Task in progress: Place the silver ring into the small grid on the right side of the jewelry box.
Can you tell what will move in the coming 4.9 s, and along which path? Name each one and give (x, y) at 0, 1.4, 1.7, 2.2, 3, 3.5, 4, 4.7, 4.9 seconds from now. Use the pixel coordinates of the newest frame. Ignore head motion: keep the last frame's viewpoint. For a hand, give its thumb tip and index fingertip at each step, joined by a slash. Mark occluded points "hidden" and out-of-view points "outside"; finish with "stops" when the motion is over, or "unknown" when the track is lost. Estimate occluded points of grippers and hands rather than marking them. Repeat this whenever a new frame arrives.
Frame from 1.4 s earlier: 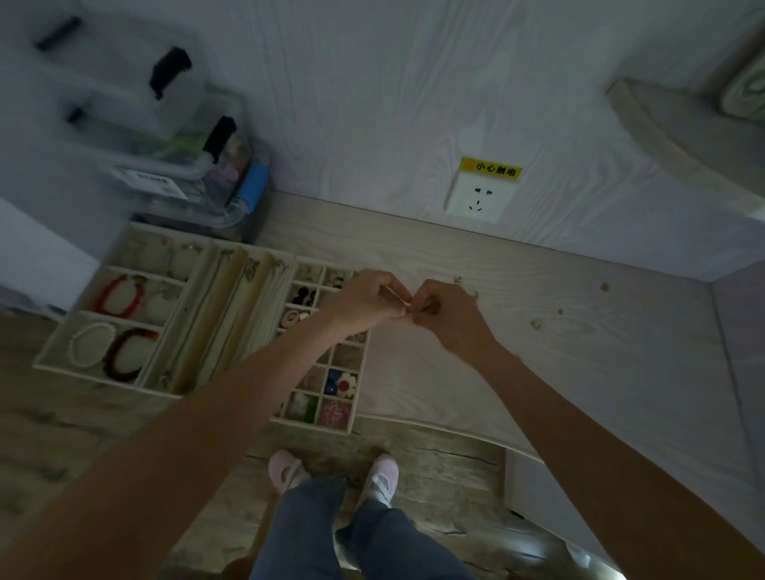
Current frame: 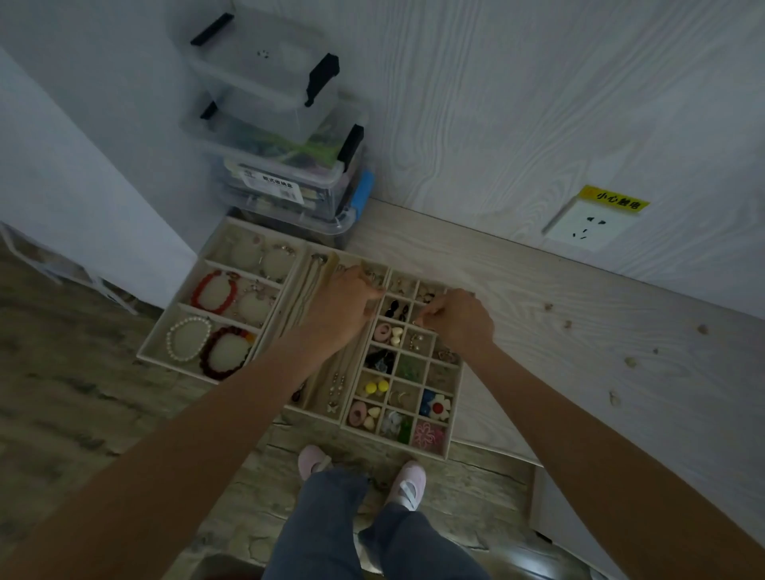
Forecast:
small silver ring: (547, 307) (547, 307) (547, 307) (547, 307) (551, 306) (553, 305) (484, 296) (425, 306) hidden
small silver ring: (568, 324) (568, 324) (568, 324) (568, 324) (573, 329) (554, 312) (489, 299) (430, 307) (425, 310)
left hand: (374, 309)/(385, 282) (369, 307)/(384, 287) (433, 302)/(437, 286) (550, 310)/(550, 289) (561, 298)/(554, 294) (560, 301)/(558, 295) (482, 304)/(488, 297) (423, 308)/(434, 307) (425, 320)/(442, 315)
right hand: (422, 313)/(417, 315) (436, 311)/(434, 319) (478, 304)/(472, 312) (563, 331)/(577, 313) (584, 323)/(586, 316) (558, 308)/(551, 307) (488, 300)/(491, 303) (430, 306)/(427, 305) (431, 305)/(428, 306)

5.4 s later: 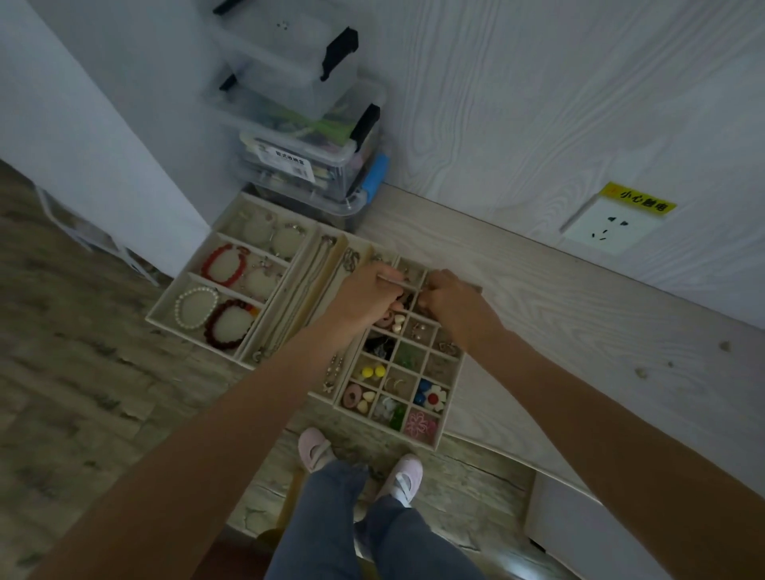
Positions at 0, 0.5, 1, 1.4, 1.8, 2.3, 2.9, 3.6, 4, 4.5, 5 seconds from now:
left hand: (394, 287)/(404, 281) (389, 297)/(405, 287) (396, 308)/(412, 286) (395, 311)/(417, 286) (397, 311)/(419, 287) (408, 312)/(419, 295) (405, 313)/(413, 295) stops
right hand: (434, 298)/(418, 294) (440, 292)/(431, 291) (443, 306)/(432, 308) (433, 298)/(422, 303) (428, 298)/(418, 296) (448, 301)/(443, 301) (439, 303)/(437, 304) (440, 304)/(429, 314) (440, 308)/(430, 318) (451, 289)/(439, 294) (444, 300)/(443, 304)

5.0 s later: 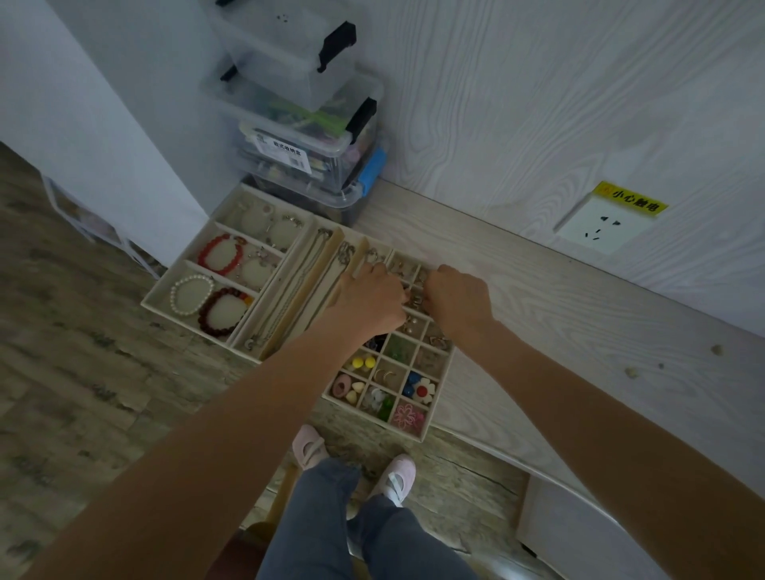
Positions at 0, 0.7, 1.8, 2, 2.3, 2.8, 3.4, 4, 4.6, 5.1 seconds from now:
left hand: (394, 305)/(400, 286) (393, 305)/(399, 287) (392, 304)/(400, 286) (392, 305)/(399, 286) (393, 305)/(399, 285) (393, 307)/(402, 283) (395, 305)/(409, 288) (520, 323)/(529, 310) (622, 424)/(618, 393) (619, 377)/(612, 377)
right hand: (436, 294)/(435, 299) (438, 290)/(434, 304) (429, 300)/(433, 288) (430, 303)/(429, 294) (431, 302)/(431, 297) (432, 294)/(440, 300) (433, 300)/(440, 310) (576, 341)/(566, 326) (642, 397)/(633, 371) (629, 380)/(623, 382)

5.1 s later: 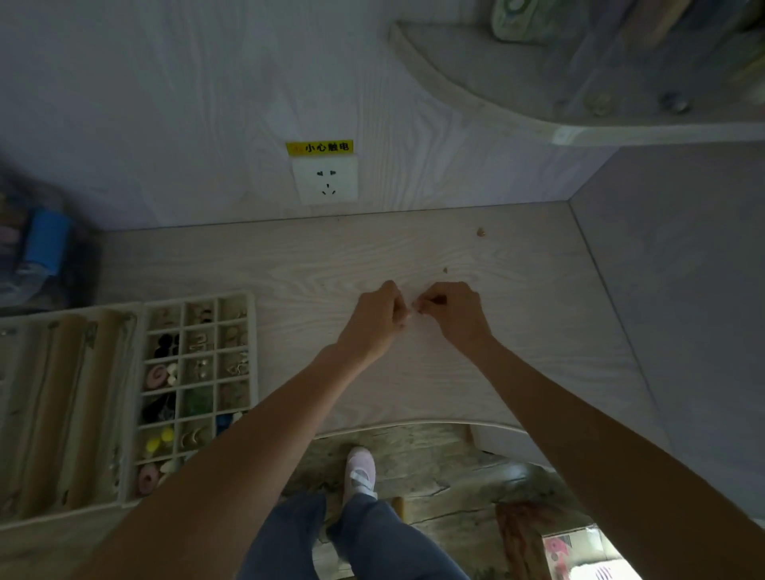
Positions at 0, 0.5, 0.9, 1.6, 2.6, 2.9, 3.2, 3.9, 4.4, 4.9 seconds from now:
small silver ring: (416, 306) (304, 290) (214, 302) (127, 329) (147, 331) (170, 333) hidden hidden hidden hidden
small silver ring: (405, 315) (311, 289) (231, 299) (169, 320) (178, 325) (176, 328) hidden hidden hidden (185, 355)
left hand: (404, 306)/(400, 309) (314, 283)/(307, 288) (235, 295)/(233, 299) (164, 321)/(170, 316) (180, 323)/(188, 329) (168, 324)/(183, 329) (154, 321)/(167, 327) (154, 343)/(169, 326) (154, 361)/(179, 342) (153, 406)/(185, 350)
right hand: (417, 302)/(415, 305) (317, 288)/(313, 285) (236, 298)/(227, 297) (166, 328)/(179, 333) (189, 330)/(190, 327) (198, 332)/(209, 326) (202, 327)/(213, 328) (217, 302)/(208, 305) (213, 330)/(211, 327) (182, 337)/(161, 331)

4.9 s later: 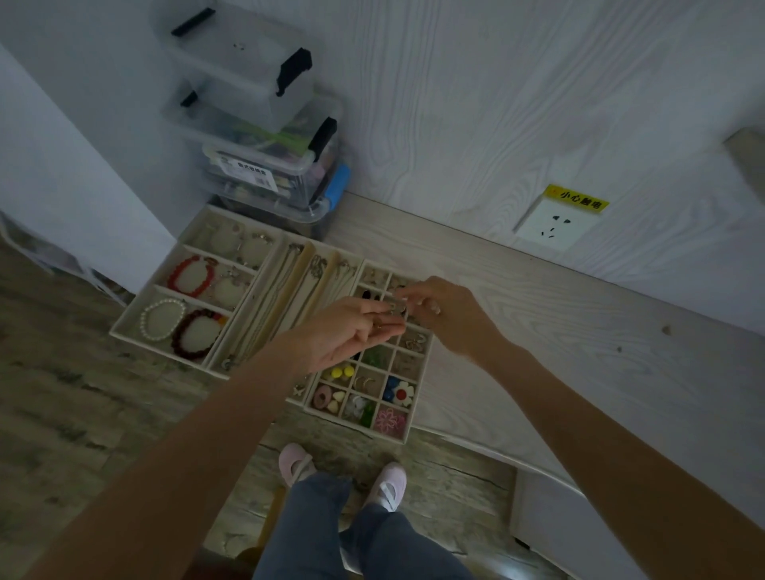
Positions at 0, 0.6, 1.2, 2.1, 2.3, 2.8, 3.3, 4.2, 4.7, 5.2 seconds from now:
small silver ring: (397, 316) (427, 320) (433, 289) (429, 281) (424, 281) (426, 298) (426, 298) (426, 298) hidden hidden
left hand: (368, 344)/(395, 311) (421, 333)/(440, 319) (433, 288)/(434, 287) (424, 283)/(418, 294) (426, 283)/(417, 296) (402, 270)/(410, 272) (401, 291)/(418, 262) (408, 290)/(423, 262) (599, 309)/(613, 286) (668, 327)/(667, 334)
right hand: (412, 301)/(394, 289) (421, 318)/(425, 319) (434, 286)/(433, 287) (431, 280)/(433, 277) (426, 281)/(431, 279) (445, 279)/(439, 265) (449, 283)/(442, 280) (466, 294)/(444, 275) (659, 329)/(669, 305) (663, 334)/(664, 333)

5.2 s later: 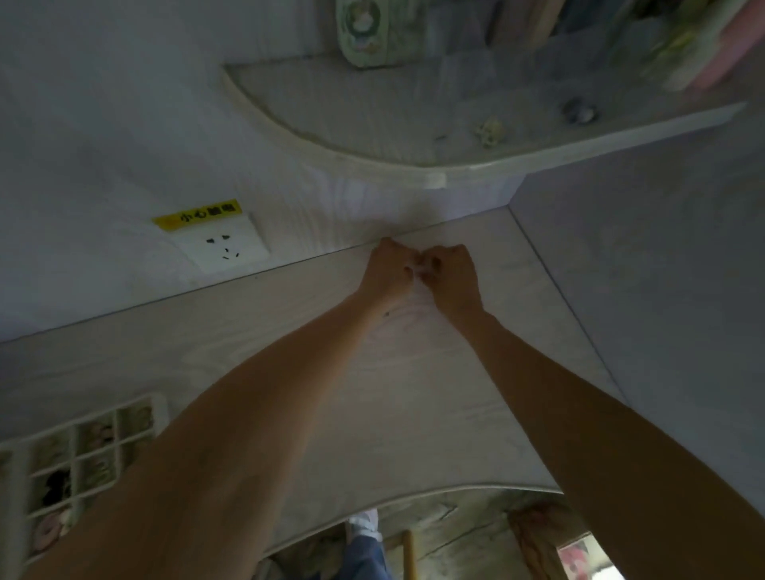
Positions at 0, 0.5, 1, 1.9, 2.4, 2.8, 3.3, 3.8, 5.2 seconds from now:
small silver ring: (422, 264) (392, 305) (189, 415) (31, 552) (65, 539) (89, 518) (89, 521) (95, 522) hidden
left hand: (407, 267)/(419, 266) (394, 303)/(394, 303) (219, 388)/(219, 383) (37, 542)/(44, 496) outside/(19, 495) unknown
right hand: (417, 268)/(423, 262) (400, 300)/(399, 306) (209, 395)/(213, 400) (98, 493)/(73, 508) (118, 495)/(107, 496) (112, 486)/(118, 483) (179, 490)/(147, 512) (148, 490)/(135, 496) (117, 485)/(116, 481)

